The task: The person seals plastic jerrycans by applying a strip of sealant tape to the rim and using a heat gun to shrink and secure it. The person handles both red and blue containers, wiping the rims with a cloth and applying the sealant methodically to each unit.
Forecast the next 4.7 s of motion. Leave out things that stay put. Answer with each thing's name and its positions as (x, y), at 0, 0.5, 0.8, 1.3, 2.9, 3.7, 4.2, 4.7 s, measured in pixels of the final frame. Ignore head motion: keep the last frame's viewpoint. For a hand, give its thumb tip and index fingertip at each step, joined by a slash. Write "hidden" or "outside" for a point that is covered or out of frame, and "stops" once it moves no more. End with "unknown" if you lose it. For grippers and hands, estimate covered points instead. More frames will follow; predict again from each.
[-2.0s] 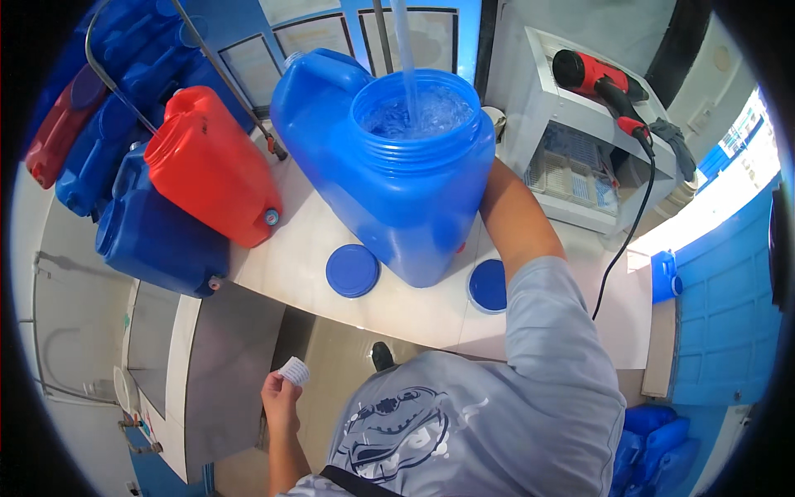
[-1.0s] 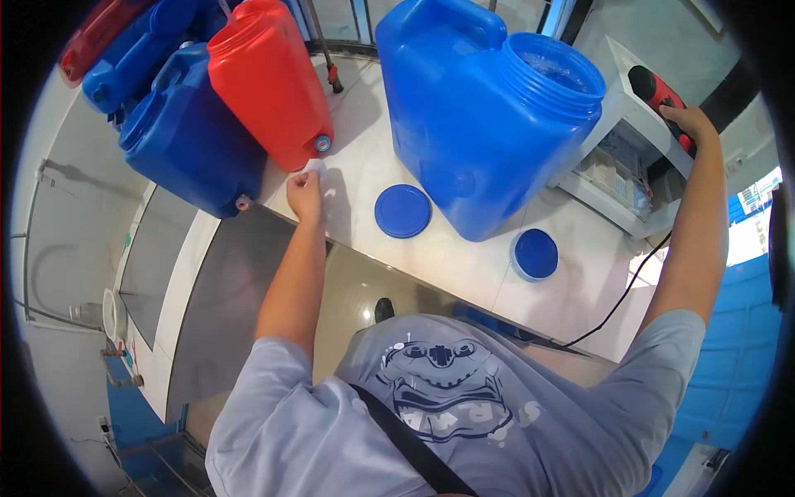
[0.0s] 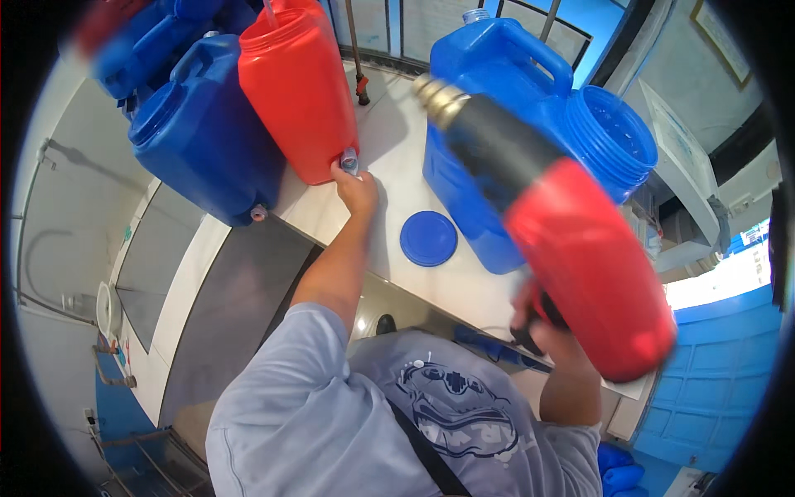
red and black heat gun: (565, 236) (416, 171) (411, 170) (425, 184) (695, 159) stops
bright blue jerrycan: (522, 130) (522, 130) (522, 130) (522, 130) (522, 130) (522, 130) (522, 130) (527, 172)
blue cap with printed seal band: (552, 288) (552, 288) (552, 288) (552, 288) (475, 250) (606, 132) (603, 117) (564, 99)
left hand: (359, 171)/(334, 162) (363, 171)/(341, 162) (362, 175)/(341, 163) (355, 173)/(346, 170) (467, 339)/(479, 207) (640, 195)/(628, 107) (622, 177)/(631, 67) (520, 66)/(544, 43)
right hand: (522, 320)/(524, 293) (413, 220)/(415, 216) (406, 215)/(409, 215) (420, 237)/(421, 236) (529, 155)/(528, 151) (628, 106)/(597, 82) (650, 109)/(624, 111) (575, 206)/(554, 194)

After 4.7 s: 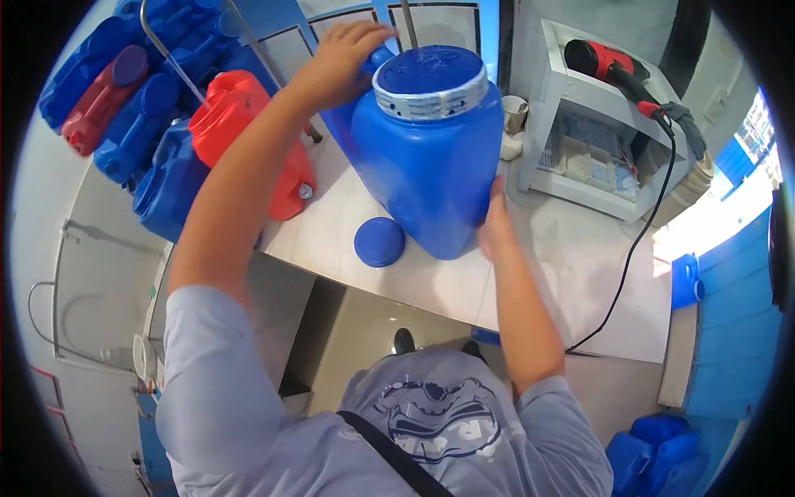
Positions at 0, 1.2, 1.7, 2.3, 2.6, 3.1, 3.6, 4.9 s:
bright blue jerrycan: (422, 155) (455, 440) (567, 407) (670, 350) stops
darker blue jerrycan: (171, 193) (171, 193) (171, 193) (171, 193) (171, 193) (191, 218) (248, 295) (374, 99)
blue cap with printed seal band: (430, 77) (481, 445) (574, 397) (690, 341) stops
round lighter blue cap: (145, 193) hidden hidden hidden hidden (151, 260) (327, 294) (533, 208)
left hand: (376, 69)/(388, 40) (415, 440)/(412, 425) (541, 408)/(537, 397) (536, 435)/(538, 421) (316, 297)/(319, 270) (147, 193)/(138, 198) (241, 293)/(218, 267) (465, 166)/(464, 144)
right hand: (497, 170)/(485, 168) (558, 484)/(561, 480) outside (565, 453)/(562, 454) (537, 434)/(541, 431) (433, 355)/(435, 341) (449, 297)/(441, 286) (531, 205)/(529, 190)

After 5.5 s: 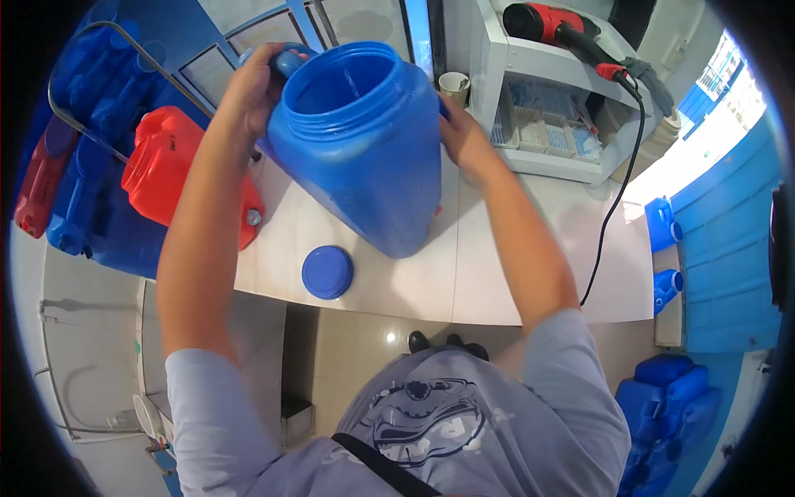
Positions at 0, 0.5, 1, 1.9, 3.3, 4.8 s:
red jerrycan: (180, 174) (180, 174) (180, 174) (180, 174) (180, 174) (219, 178)
round lighter blue cap: (442, 109) (486, 267) stops
left hand: (283, 43)/(298, 51) (298, 34)/(319, 55) (309, 289)/(304, 276) (507, 250)/(505, 241) (359, 371)/(354, 361) (160, 132)/(157, 128)
right hand: (432, 118)/(430, 104) (483, 247)/(481, 220) (547, 124)/(547, 125) (530, 248)/(523, 244) (563, 122)/(570, 119) (252, 149)/(250, 153)

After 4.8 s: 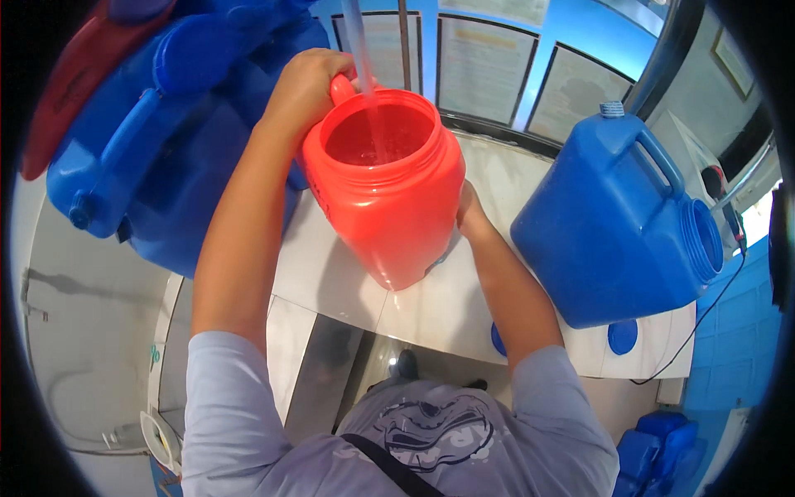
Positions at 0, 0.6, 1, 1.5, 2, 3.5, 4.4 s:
red jerrycan: (385, 186) (367, 186) (343, 178) (329, 176) (329, 176) (388, 175) (378, 183)
dark grey cloth: (744, 239) (744, 239) (744, 239) (738, 223) (745, 213) (415, 271) (453, 133)
left hand: (367, 87)/(353, 77) (342, 80)/(329, 76) (260, 168)/(242, 149) (299, 364)/(279, 349) (285, 418)/(265, 405) (325, 68)/(345, 53) (313, 72)/(342, 63)
right hand: (446, 168)/(430, 169) (685, 267)/(597, 213) (753, 266)/(756, 262) (744, 213)/(746, 214) (748, 213)/(756, 213) (420, 281)/(412, 280) (445, 102)/(429, 92)

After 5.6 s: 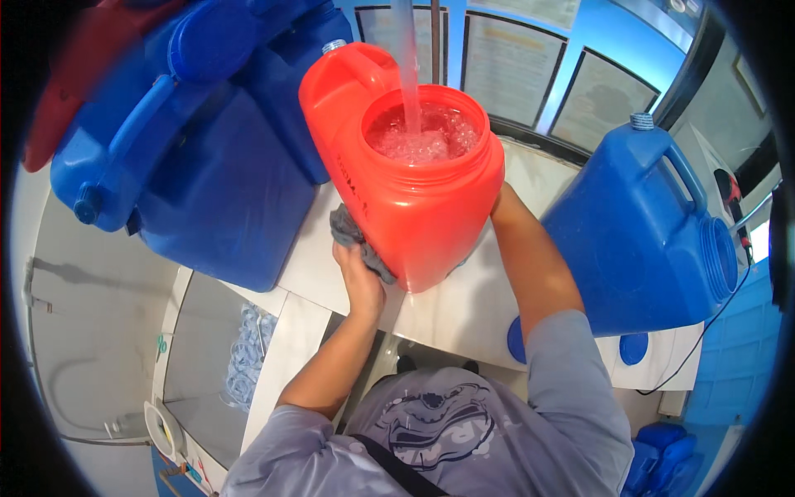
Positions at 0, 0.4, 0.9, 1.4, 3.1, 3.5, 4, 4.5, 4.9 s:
red jerrycan: (410, 174) (413, 170) (404, 170) (407, 195) stops
round blue cap: (518, 339) (518, 339) (518, 339) (518, 339) (459, 126) (402, 118) (417, 124) stops
dark grey cloth: (358, 241) (308, 123) (404, 319) (554, 326) (669, 340) (669, 345) stops
long printed shrink seal band: hidden hidden hidden hidden hidden hidden (687, 262) (563, 369) (534, 352)
left hand: (348, 234)/(344, 214) (304, 127)/(298, 115) (388, 283)/(405, 287) (520, 326)/(520, 292) (420, 135)/(436, 68) (368, 95)/(335, 64) (490, 388)/(475, 352) (571, 352)/(569, 350) (523, 373)/(516, 325)
right hand: (450, 156)/(448, 147) (445, 145)/(443, 138) (470, 131)/(464, 122) (553, 314)/(553, 293) (660, 355)/(664, 333) (667, 247)/(665, 240) (690, 269)/(688, 266) (574, 401)/(580, 390) (560, 343)/(553, 343)

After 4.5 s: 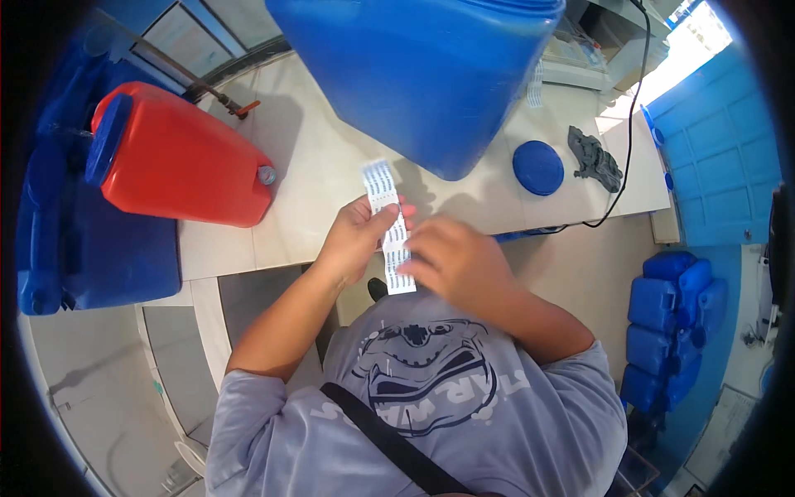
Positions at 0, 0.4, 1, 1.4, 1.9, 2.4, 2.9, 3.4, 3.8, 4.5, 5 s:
red and black heat gun: outside outside outside outside outside outside outside hidden hidden (322, 161) (305, 155)
long printed shrink seal band: (389, 227) (315, 221) (89, 114) (110, 143) (124, 141) (125, 142) (114, 156) (117, 146) (123, 139) stops
left hand: (398, 205)/(407, 203) (292, 252)/(288, 207) (74, 164)/(75, 148) (97, 182)/(90, 167) (123, 162)/(78, 149) (95, 183)/(71, 154) (111, 189)/(70, 173) (95, 160)/(77, 105) (111, 167)/(119, 70) (115, 169)/(127, 66) (117, 123)/(118, 73)
right hand: (415, 262)/(417, 245) (319, 202)/(323, 206) (89, 93)/(107, 70) (112, 139)/(131, 106) (125, 151)/(136, 80) (229, 96)/outside outside unknown

